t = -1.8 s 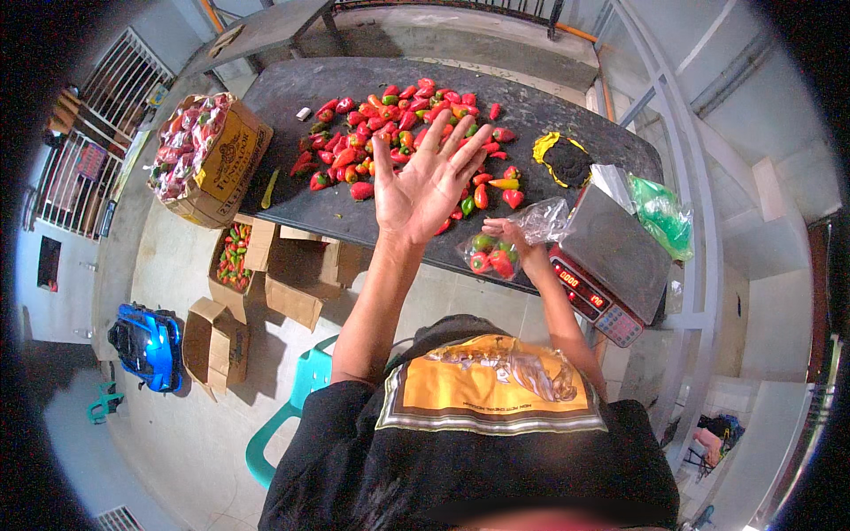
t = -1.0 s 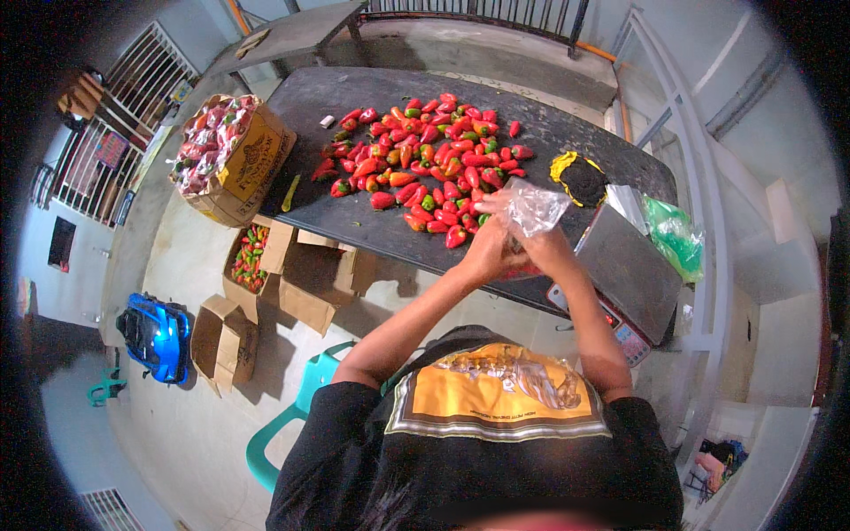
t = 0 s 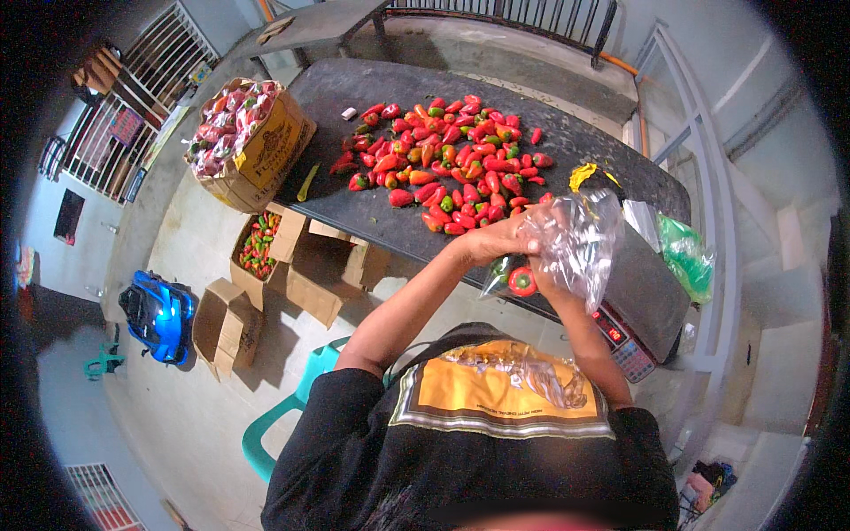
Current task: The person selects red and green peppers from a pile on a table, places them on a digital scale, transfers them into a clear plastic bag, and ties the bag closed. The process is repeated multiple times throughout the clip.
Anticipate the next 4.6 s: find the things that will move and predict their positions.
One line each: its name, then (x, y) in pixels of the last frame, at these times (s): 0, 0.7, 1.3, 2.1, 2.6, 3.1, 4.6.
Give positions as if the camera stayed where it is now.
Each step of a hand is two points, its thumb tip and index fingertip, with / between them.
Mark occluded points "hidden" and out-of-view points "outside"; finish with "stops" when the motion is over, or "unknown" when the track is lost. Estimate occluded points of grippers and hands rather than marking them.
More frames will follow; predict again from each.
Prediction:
clear plastic bag of peppers: (531, 265) (509, 269) (501, 253) (483, 266) (474, 261) (477, 278) (532, 281)
left hand: (540, 251)/(559, 209) (524, 245)/(516, 269) (505, 234)/(502, 255) (495, 249)/(490, 259) (483, 249)/(485, 241) (496, 262)/(494, 261) (531, 264)/(530, 253)
right hand: (531, 245)/(533, 224) (559, 168)/(554, 168) (636, 157)/(628, 156) (515, 220)/(500, 191) (498, 251)/(501, 258) (508, 249)/(513, 253) (556, 228)/(550, 230)

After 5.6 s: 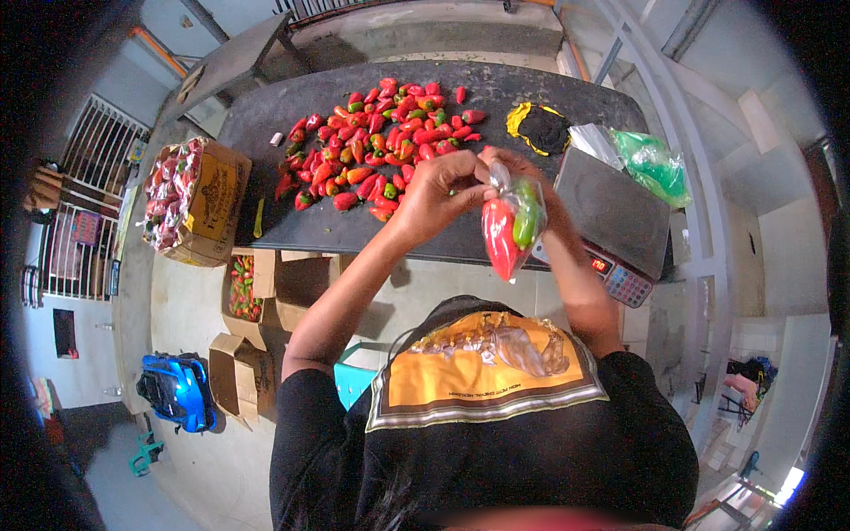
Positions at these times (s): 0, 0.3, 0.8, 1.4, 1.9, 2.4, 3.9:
clear plastic bag of peppers: (511, 223) (458, 174) (530, 216) (510, 225) (475, 157) (480, 172) (484, 210)
left hand: (491, 196)/(485, 186) (446, 166)/(445, 157) (499, 194)/(496, 182) (489, 205)/(488, 196) (456, 171)/(451, 165) (466, 189)/(462, 183) (479, 205)/(471, 197)
right hand: (494, 166)/(482, 169) (457, 203)/(459, 218) (496, 192)/(483, 188) (515, 179)/(506, 183) (471, 187)/(464, 202) (481, 200)/(486, 197) (488, 199)/(494, 197)

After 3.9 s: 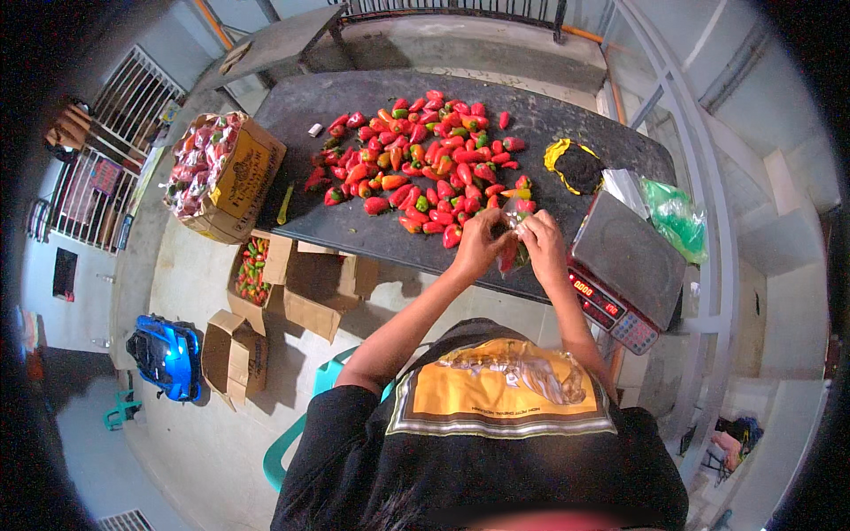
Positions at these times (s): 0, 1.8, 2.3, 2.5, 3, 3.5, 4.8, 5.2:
clear plastic bag of peppers: (515, 239) (512, 178) (515, 226) (520, 242) (526, 238) (518, 226) (476, 214) (459, 226)
left hand: (511, 234)/(505, 225) (528, 223)/(517, 190) (517, 229)/(517, 207) (518, 223)/(519, 212) (516, 222)/(513, 213) (511, 231)/(509, 222) (482, 215)/(478, 210) (453, 212)/(453, 213)
right hand: (521, 229)/(526, 229) (528, 196)/(526, 181) (531, 218)/(532, 215) (529, 223)/(531, 218) (527, 223)/(534, 213) (522, 221)/(528, 215) (483, 197)/(490, 203) (475, 181)/(480, 194)

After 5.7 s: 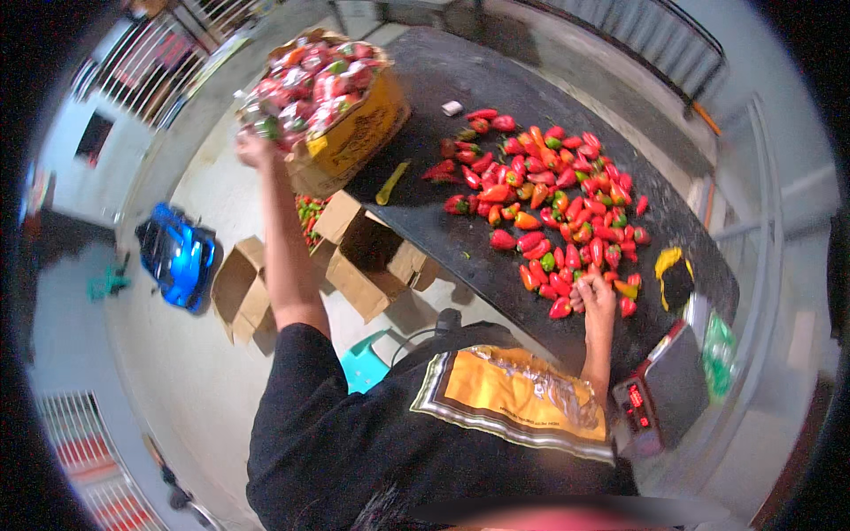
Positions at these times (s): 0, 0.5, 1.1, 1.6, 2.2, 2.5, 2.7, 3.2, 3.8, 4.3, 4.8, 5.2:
clear plastic bag of peppers: (263, 119) (266, 115) (289, 112) hidden hidden hidden hidden hidden hidden hidden hidden hidden
orange-red pepper: hidden hidden hidden (612, 196) (674, 244) (697, 367) (686, 371) stops
red pepper: hidden hidden hidden hidden (676, 252) (684, 294) (688, 321) (689, 384) stops
left hand: (248, 129)/(256, 128) (277, 100)/(252, 104) (361, 205)/(361, 190) (444, 286)/(447, 282) (560, 198)/(566, 186) (577, 225)/(583, 213) (572, 229)/(578, 218) (506, 237)/(511, 231) (427, 205)/(421, 192) (495, 204)/(486, 180) (488, 129)/(480, 107) (507, 140)/(497, 123)
right hand: (582, 279)/(580, 285) (556, 275)/(553, 282) (616, 220)/(621, 217) (601, 200)/(611, 193) (672, 254)/(673, 248) (685, 367)/(698, 368) (677, 373)/(690, 376) (641, 241)/(650, 233) (605, 191)/(610, 180) (588, 210)/(584, 194) (562, 158)/(560, 150) (529, 140)/(525, 135)

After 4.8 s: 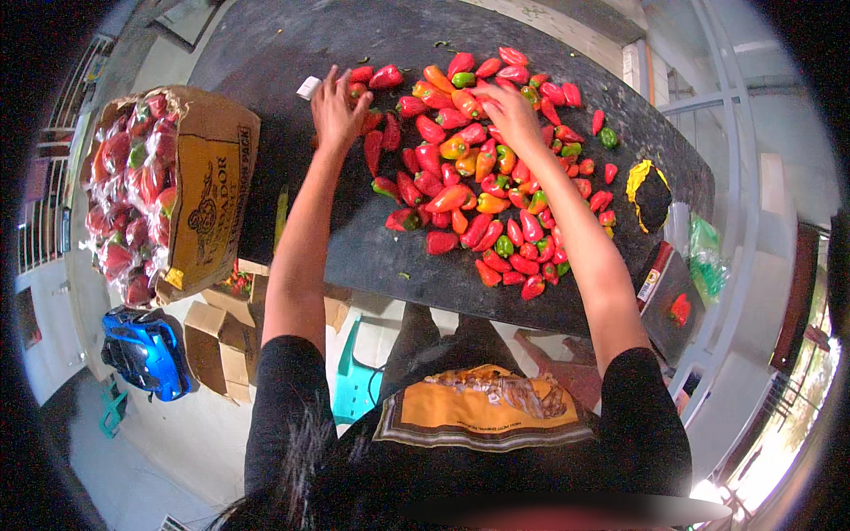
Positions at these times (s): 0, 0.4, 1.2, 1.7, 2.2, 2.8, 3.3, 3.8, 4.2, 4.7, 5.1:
slender orange pepper: hidden hidden (656, 297) (682, 324) stops
plump red pepper: hidden hidden (666, 296) (680, 333) (678, 348) (682, 328) (684, 335) stops
left hand: (370, 94)/(348, 69) (401, 92)/(379, 73) (470, 110)/(472, 93) (500, 182)/(503, 160) (485, 269)/(490, 255) (574, 292)/(580, 282) (537, 299)/(541, 287) (541, 300)/(540, 289) (540, 306)/(538, 293) (532, 304)/(529, 295) (540, 310)/(536, 300)
right hand: (486, 103)/(480, 92) (429, 81)/(422, 74) (645, 289)/(662, 276) (674, 314)/(685, 301) (684, 330)/(681, 325) (681, 318)/(688, 310) (686, 339)/(687, 330) (688, 342)/(690, 333) (703, 324)/(706, 316) (687, 314)/(694, 305) (655, 283)/(664, 272)

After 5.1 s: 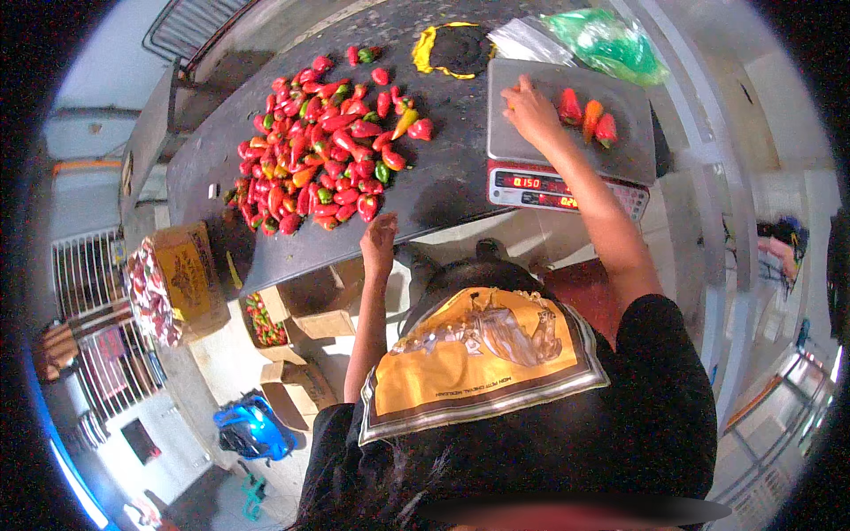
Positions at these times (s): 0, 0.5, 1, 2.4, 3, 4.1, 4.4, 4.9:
orange-red pepper: (518, 98) (353, 211) hidden hidden hidden hidden hidden hidden
empty clear plastic bag: hidden hidden hidden hidden (522, 43) (517, 23) (470, 47) (407, 99)
left hand: (392, 224)/(393, 218) (339, 190)/(354, 178) (314, 190)/(302, 178) (375, 173)/(396, 167) (313, 157)/(304, 146) (393, 81)/(394, 74) (446, 42)/(453, 49) (362, 114)/(369, 115)
right hand: (508, 109)/(505, 92) (381, 227)/(354, 196) (414, 108)/(410, 103) (403, 189)/(393, 167) (523, 55)/(527, 41) outside (494, 26)/(491, 18) (448, 41)/(458, 49)

